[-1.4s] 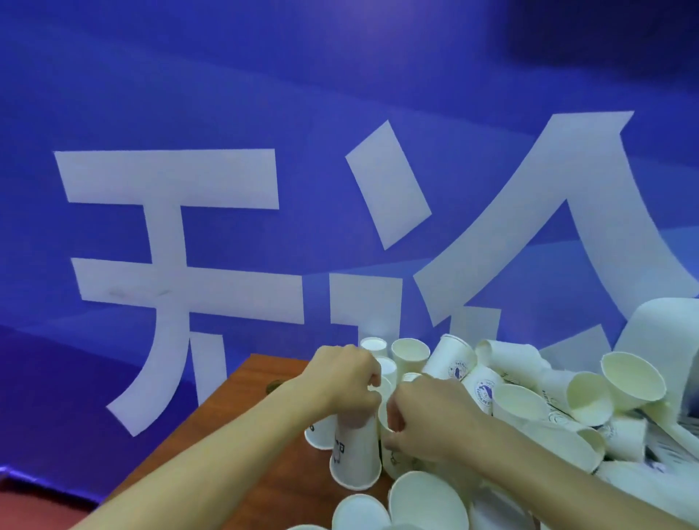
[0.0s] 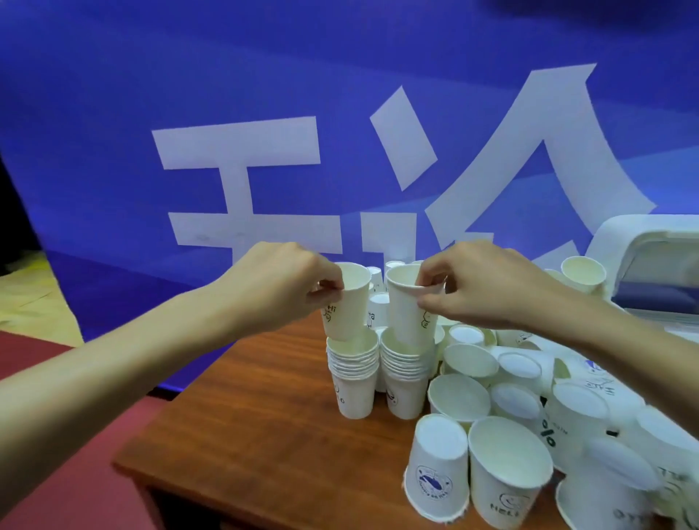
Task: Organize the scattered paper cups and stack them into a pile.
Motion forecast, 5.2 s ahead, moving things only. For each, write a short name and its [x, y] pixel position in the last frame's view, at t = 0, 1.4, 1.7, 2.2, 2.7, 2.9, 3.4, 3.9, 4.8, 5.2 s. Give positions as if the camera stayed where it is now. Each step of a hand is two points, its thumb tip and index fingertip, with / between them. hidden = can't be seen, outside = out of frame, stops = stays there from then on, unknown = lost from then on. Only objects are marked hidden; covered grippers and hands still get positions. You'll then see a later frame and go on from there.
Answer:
white printed paper cup: [346, 302] [352, 339] [352, 339] [352, 339] [352, 339] [352, 339] [352, 339] [352, 339] hidden hidden
white printed paper cup: [413, 305] [406, 339] [406, 339] [406, 339] [406, 339] [406, 339] [406, 339] [406, 339] hidden hidden
white paper cup with black print: [378, 310] [378, 310] [378, 310] [382, 319] [357, 321] [362, 319] [352, 304] [362, 280] [356, 335] [357, 338]
white printed paper cup: hidden [436, 312] [436, 312] [444, 321] [429, 321] [420, 317] [404, 287] [407, 274] [399, 329] [398, 336]
left hand: [340, 288]/[342, 285] [376, 302]/[357, 316] [381, 289]/[377, 279] [383, 312]/[400, 288] [349, 336]/[338, 313] [357, 333]/[375, 299] [353, 301]/[357, 295] [359, 265]/[358, 264] [352, 342]/[351, 342] [351, 348]/[355, 349]
right hand: [418, 293]/[423, 295] [402, 286]/[412, 304] [418, 286]/[419, 291] [408, 306]/[422, 301] [407, 309]/[416, 305] [406, 308]/[410, 305] [411, 283]/[412, 285] [416, 264]/[413, 260] [398, 332]/[401, 336] [398, 352]/[402, 356]

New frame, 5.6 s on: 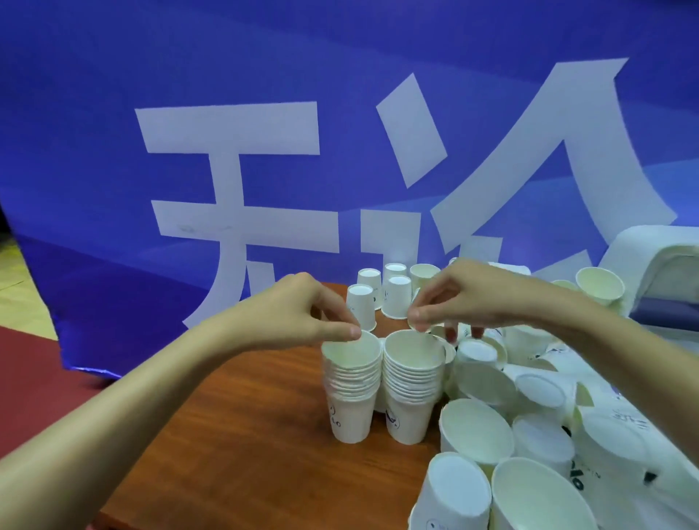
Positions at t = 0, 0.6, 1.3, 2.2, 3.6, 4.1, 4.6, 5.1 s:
paper cup with percent sign: [360, 307] [360, 307] [355, 309] [351, 310] [366, 298] [362, 323] [358, 346] [354, 366]
white paper cup with black print: [398, 297] [398, 297] [392, 300] [379, 301] [414, 300] [408, 314] [407, 336] [407, 347]
left hand: [361, 328]/[359, 329] [366, 295]/[361, 267] [366, 316]/[372, 279] [359, 300]/[344, 294] [361, 317]/[370, 306] unknown
right hand: [410, 317]/[412, 324] [405, 287]/[403, 274] [383, 301]/[383, 276] [383, 301]/[381, 297] [424, 301]/[434, 309] [421, 318]/[428, 324] [410, 338]/[430, 352] [402, 356]/[428, 366]

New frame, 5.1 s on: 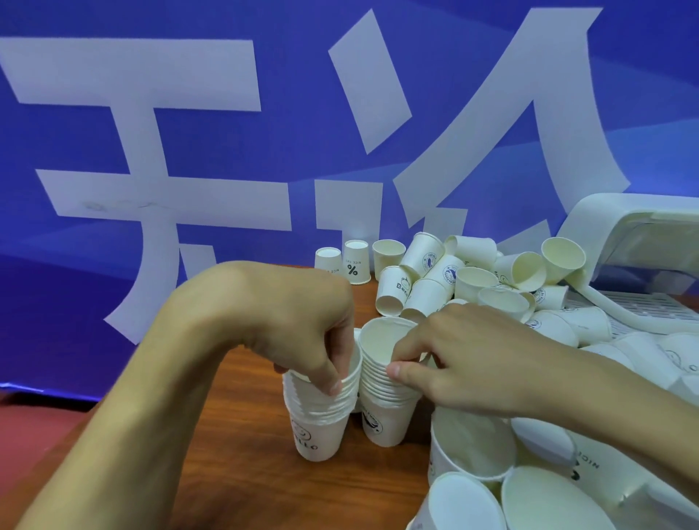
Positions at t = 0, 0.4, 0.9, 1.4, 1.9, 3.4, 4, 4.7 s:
paper cup with percent sign: [324, 374] [308, 343] [308, 343] [308, 343] [308, 343] [308, 343] hidden hidden
paper cup with Bear print: hidden hidden [352, 332] [342, 315] [336, 315] [331, 263] [308, 307] [308, 326]
paper cup with whale logo: hidden hidden hidden [393, 315] [384, 310] [393, 259] [391, 311] [367, 317]
left hand: [340, 383]/[332, 379] [343, 320]/[317, 332] [349, 321]/[352, 317] [333, 294]/[334, 300] [358, 307]/[341, 304] [329, 259]/[327, 256] [307, 313]/[306, 309] [323, 366]/[268, 368]
right hand: [386, 359]/[415, 367] [378, 338]/[405, 368] [388, 295]/[385, 294] [384, 302]/[387, 304] [364, 306]/[382, 311] [403, 239]/[403, 244] [402, 301]/[401, 305] [370, 362]/[397, 350]

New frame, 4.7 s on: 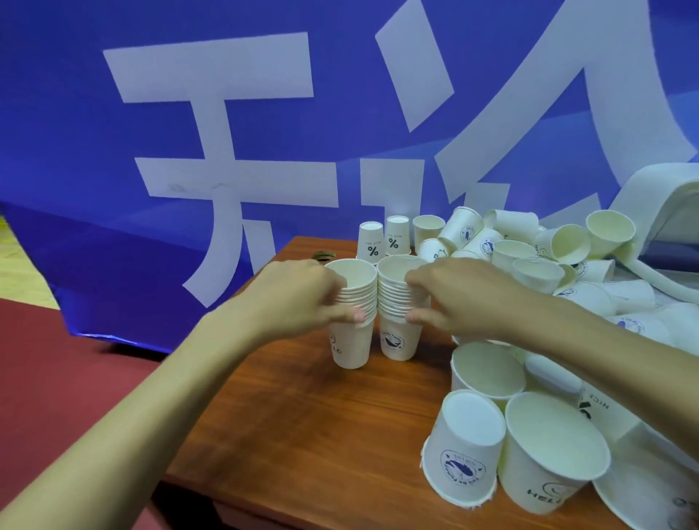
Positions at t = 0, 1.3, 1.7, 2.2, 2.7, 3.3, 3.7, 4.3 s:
stack of paper cups with HELLO print: [352, 321] [352, 321] [352, 321] [352, 321] [352, 321] [352, 321] [352, 321] [345, 264]
stack of paper cups with whale logo: [401, 314] [401, 314] [401, 314] [401, 314] [401, 314] [401, 314] [401, 314] [381, 261]
paper cup with Bear print: [351, 278] [339, 245] [339, 245] [339, 245] [339, 245] [339, 245] hidden hidden
paper cup with whale logo: [401, 273] [387, 243] [387, 243] [387, 243] [387, 243] [387, 243] hidden hidden
paper cup with percent sign: [371, 242] [371, 242] [360, 238] [346, 235] [329, 231] [344, 195] [342, 218] [341, 232]
paper cup with percent sign: [398, 236] [395, 234] [397, 241] [395, 233] [393, 223] [390, 193] [388, 221] [379, 230]
left hand: [362, 307]/[319, 307] [364, 239]/[365, 218] [366, 246]/[362, 224] [328, 263]/[324, 246] [331, 235]/[325, 234] [345, 192]/[345, 189] [348, 227]/[343, 229] [344, 240]/[327, 256]
right hand: [402, 307]/[425, 298] [400, 228]/[394, 216] [392, 233]/[395, 225] [382, 246]/[383, 240] [388, 219]/[390, 220] [389, 182]/[389, 185] [383, 214]/[386, 222] [377, 235]/[373, 241]

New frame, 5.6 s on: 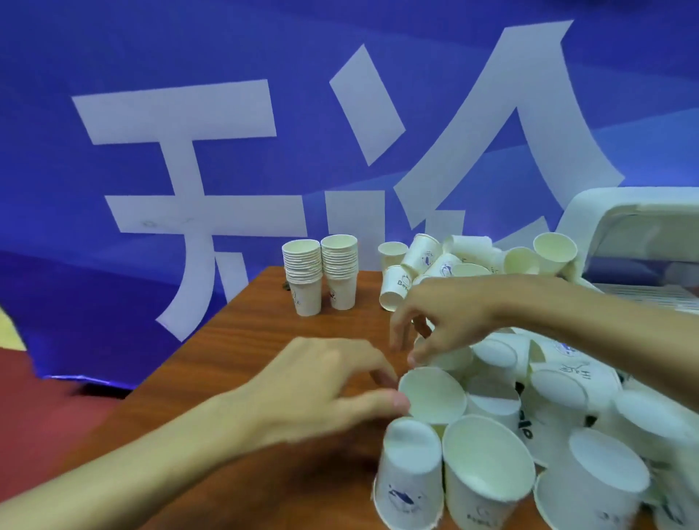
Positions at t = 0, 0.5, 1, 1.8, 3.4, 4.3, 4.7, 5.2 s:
paper cup with whale logo and frayed rim: [410, 473] [361, 419] [309, 350] [314, 310] stops
paper cup with whale logo: [433, 399] [402, 386] [366, 338] [350, 307] stops
paper cup with Bear print: [451, 360] [451, 360] [451, 360] [451, 360] [349, 372] [308, 266] [317, 286] [319, 293]
paper cup with HELLO smiley: [486, 472] [486, 472] [486, 472] hidden [419, 434] [353, 269] [350, 284] [352, 290]
right hand: [409, 362]/[395, 354] [388, 349]/[385, 349] [362, 309]/[374, 297] [355, 302]/[358, 302] [434, 436]/[452, 424] [359, 263]/[354, 262] [348, 282]/[350, 285] [352, 298]/[356, 298]

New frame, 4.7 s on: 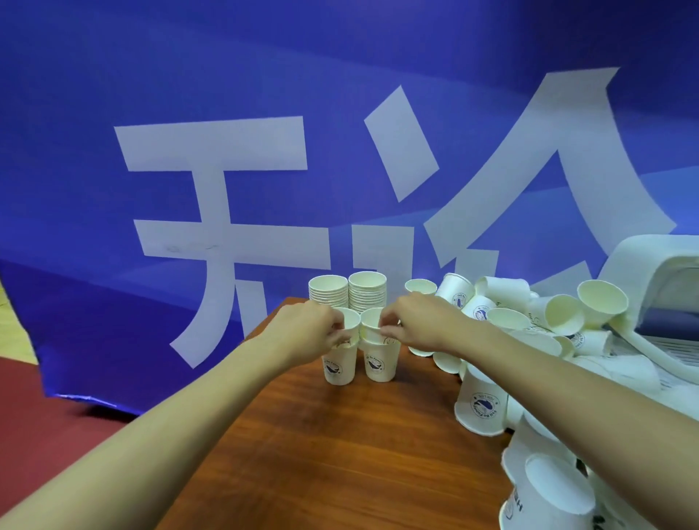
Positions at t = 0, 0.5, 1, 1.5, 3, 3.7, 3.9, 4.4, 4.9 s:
paper cup with HELLO smiley: hidden hidden hidden hidden outside [372, 282] [332, 296] [343, 320] [344, 332]
paper cup with cartoon print: hidden hidden hidden outside outside [420, 287] [378, 295] [377, 321] [378, 329]
left hand: [348, 328]/[336, 331] [346, 343]/[338, 352] [477, 337]/[475, 332] outside outside [367, 276]/[361, 275] [331, 290]/[328, 290] [343, 317]/[340, 319] [347, 342]/[344, 346]
right hand: [380, 326]/[380, 329] [382, 343]/[385, 343] [564, 316]/[556, 316] outside outside [420, 274]/[422, 277] [381, 286]/[381, 288] [378, 315]/[382, 317] [380, 337]/[389, 344]

